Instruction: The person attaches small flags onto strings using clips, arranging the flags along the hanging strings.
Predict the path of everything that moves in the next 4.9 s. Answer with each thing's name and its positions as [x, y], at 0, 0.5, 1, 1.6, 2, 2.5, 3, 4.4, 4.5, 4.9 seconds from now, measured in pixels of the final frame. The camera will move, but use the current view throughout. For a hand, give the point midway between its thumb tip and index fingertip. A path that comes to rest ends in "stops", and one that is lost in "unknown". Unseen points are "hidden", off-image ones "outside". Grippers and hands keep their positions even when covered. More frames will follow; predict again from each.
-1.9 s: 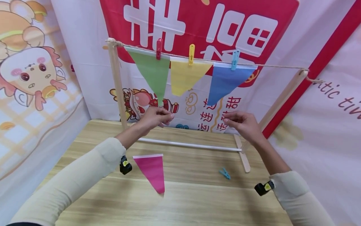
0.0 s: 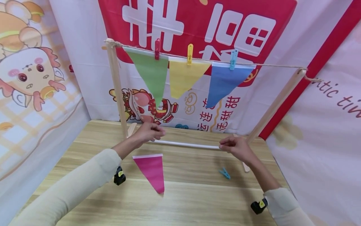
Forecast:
left hand: [162, 133] [157, 137] [154, 143] [150, 148] [147, 152] [147, 155] [146, 156] [146, 157] [147, 157] [149, 152]
right hand: [217, 144] [218, 154] [220, 160] [220, 161] [218, 164] [217, 168] [217, 171] [217, 170] [216, 169] [217, 167]

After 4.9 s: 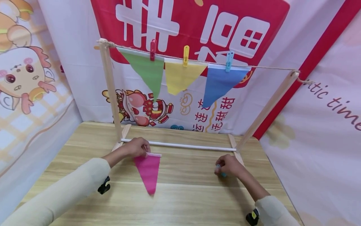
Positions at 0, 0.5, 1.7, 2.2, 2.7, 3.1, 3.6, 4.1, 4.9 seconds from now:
pink triangular flag: [149, 169] [155, 159] [161, 149] [165, 148] [167, 141] [170, 142] [174, 138] [179, 136] [186, 130]
teal clothespin: [221, 171] [221, 167] [223, 156] [226, 148] [228, 140] [228, 136] [230, 130] [231, 125] [233, 119]
left hand: [144, 154] [148, 146] [154, 138] [159, 135] [161, 130] [163, 127] [167, 124] [172, 120] [180, 115]
right hand: [213, 167] [214, 162] [215, 152] [219, 143] [220, 136] [220, 132] [221, 126] [223, 121] [225, 114]

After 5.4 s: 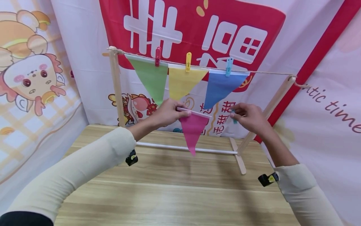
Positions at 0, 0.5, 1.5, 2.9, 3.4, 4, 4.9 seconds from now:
pink triangular flag: [193, 129] [201, 126] [212, 116] [227, 110] [239, 106] [250, 102] [259, 95]
teal clothespin: [234, 118] [237, 114] [245, 97] [258, 80] [260, 74] [267, 68] [269, 64]
left hand: [188, 113] [196, 111] [204, 101] [219, 92] [229, 86] [238, 82] [243, 78]
right hand: [226, 113] [229, 107] [239, 91] [253, 71] [256, 64] [263, 58] [267, 53]

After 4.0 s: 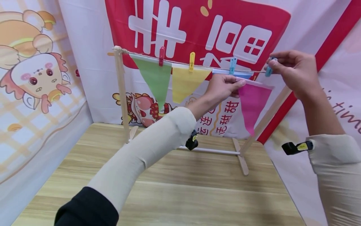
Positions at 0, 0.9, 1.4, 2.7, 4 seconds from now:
pink triangular flag: [254, 102] [262, 95] [266, 94] stops
teal clothespin: [271, 68] [273, 64] [275, 64] [279, 67] [276, 71]
left hand: [241, 82] [246, 78] [252, 77] [254, 76] [256, 76]
right hand: [267, 58] [271, 53] [272, 54] [279, 53] [273, 62]

